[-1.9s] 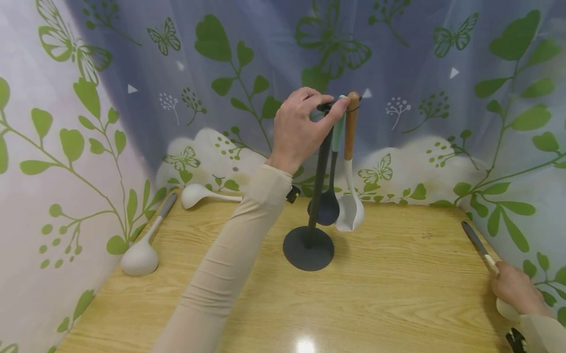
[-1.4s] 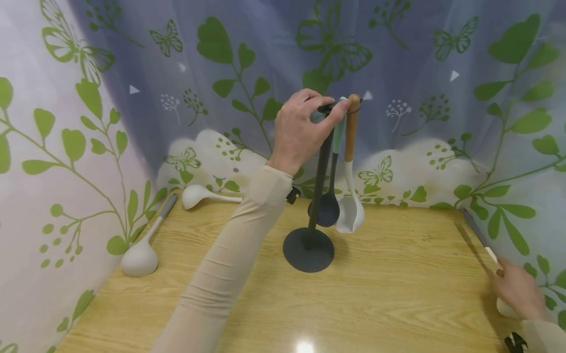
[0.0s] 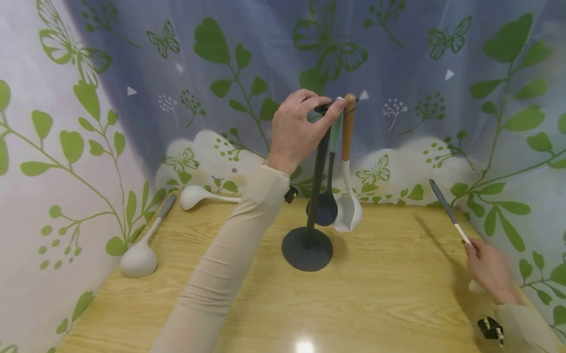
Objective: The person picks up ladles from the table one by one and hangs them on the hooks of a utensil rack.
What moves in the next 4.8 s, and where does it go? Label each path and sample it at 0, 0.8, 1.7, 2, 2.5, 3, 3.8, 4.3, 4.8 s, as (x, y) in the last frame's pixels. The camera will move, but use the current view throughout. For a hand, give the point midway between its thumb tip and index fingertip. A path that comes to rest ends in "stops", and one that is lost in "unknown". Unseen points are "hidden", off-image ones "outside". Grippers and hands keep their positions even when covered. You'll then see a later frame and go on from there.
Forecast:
white ladle with dark gray handle: (463, 235) (439, 217) (415, 204) (408, 199) (399, 191) (393, 187) (384, 184) (377, 184) (372, 186)
right hand: (454, 240) (433, 223) (408, 211) (401, 206) (391, 199) (386, 197) (377, 194) (374, 196) (366, 197)

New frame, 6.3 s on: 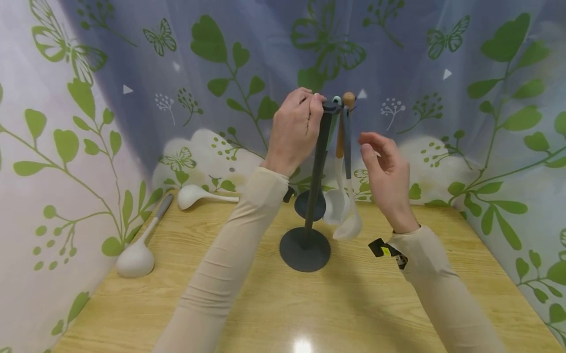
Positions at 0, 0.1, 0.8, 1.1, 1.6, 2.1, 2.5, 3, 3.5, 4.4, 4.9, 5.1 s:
left hand: (319, 103) (319, 104) (318, 104) (318, 103) (319, 104) (317, 101) (305, 106) (285, 135) (270, 164) (239, 195) (238, 200) (240, 205)
right hand: (358, 143) (358, 132) (331, 109) stops

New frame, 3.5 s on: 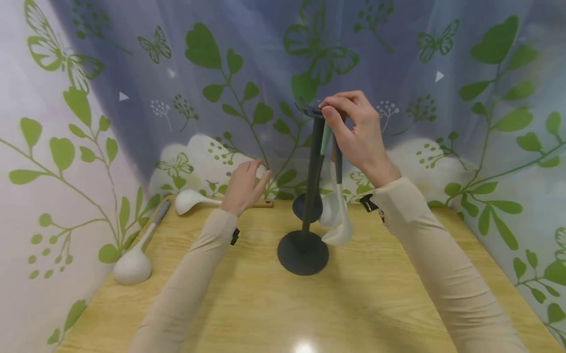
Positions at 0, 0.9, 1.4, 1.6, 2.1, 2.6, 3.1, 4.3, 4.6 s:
white ladle with wooden handle: (217, 202) (224, 202) (225, 203) (225, 208) (230, 210) (235, 197) (237, 186) (246, 162) (248, 161)
left hand: (266, 168) (236, 199) (235, 204) (237, 208) (246, 209) (251, 193) (250, 181) (259, 157) (260, 156)

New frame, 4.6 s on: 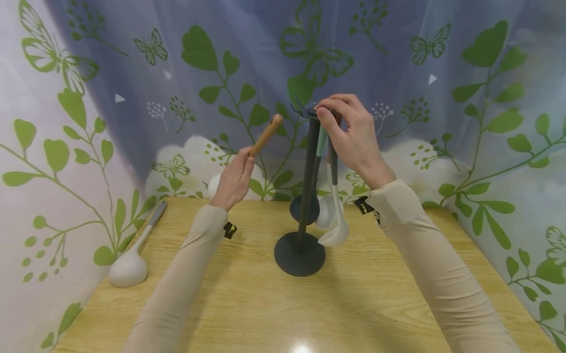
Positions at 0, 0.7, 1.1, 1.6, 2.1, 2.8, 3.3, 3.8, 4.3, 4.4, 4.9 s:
white ladle with wooden handle: (244, 162) (252, 153) (258, 149) (261, 149) (263, 147) (268, 151) (276, 156) (279, 160) (284, 161) (284, 161) (289, 162)
left hand: (256, 157) (262, 152) (267, 146) (271, 146) (272, 146) (275, 150) (282, 156) (283, 159) (286, 164) stops

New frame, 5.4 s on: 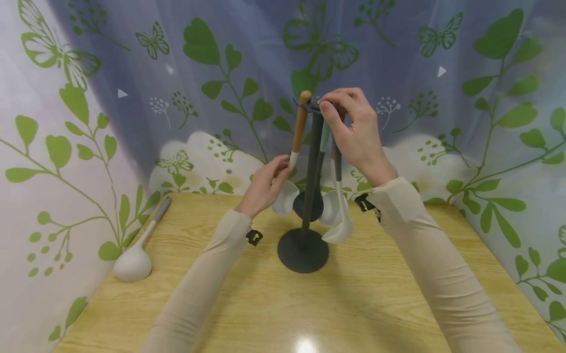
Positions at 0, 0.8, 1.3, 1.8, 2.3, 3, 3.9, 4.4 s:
left hand: (291, 164) (277, 175) (263, 183) (242, 191) (228, 196) (209, 199) (171, 210) (158, 221)

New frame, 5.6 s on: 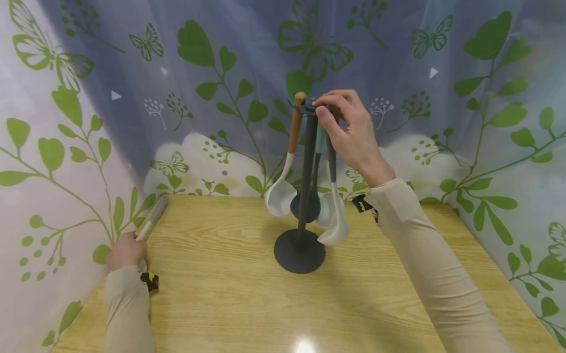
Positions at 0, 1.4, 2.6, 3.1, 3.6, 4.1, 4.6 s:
white ladle with light gray handle: (141, 235) (143, 216) (160, 194) (171, 186) (181, 181) (193, 177) (207, 174)
left hand: (148, 238) (153, 212) (170, 196) (181, 190) (190, 186) (202, 183) (215, 179)

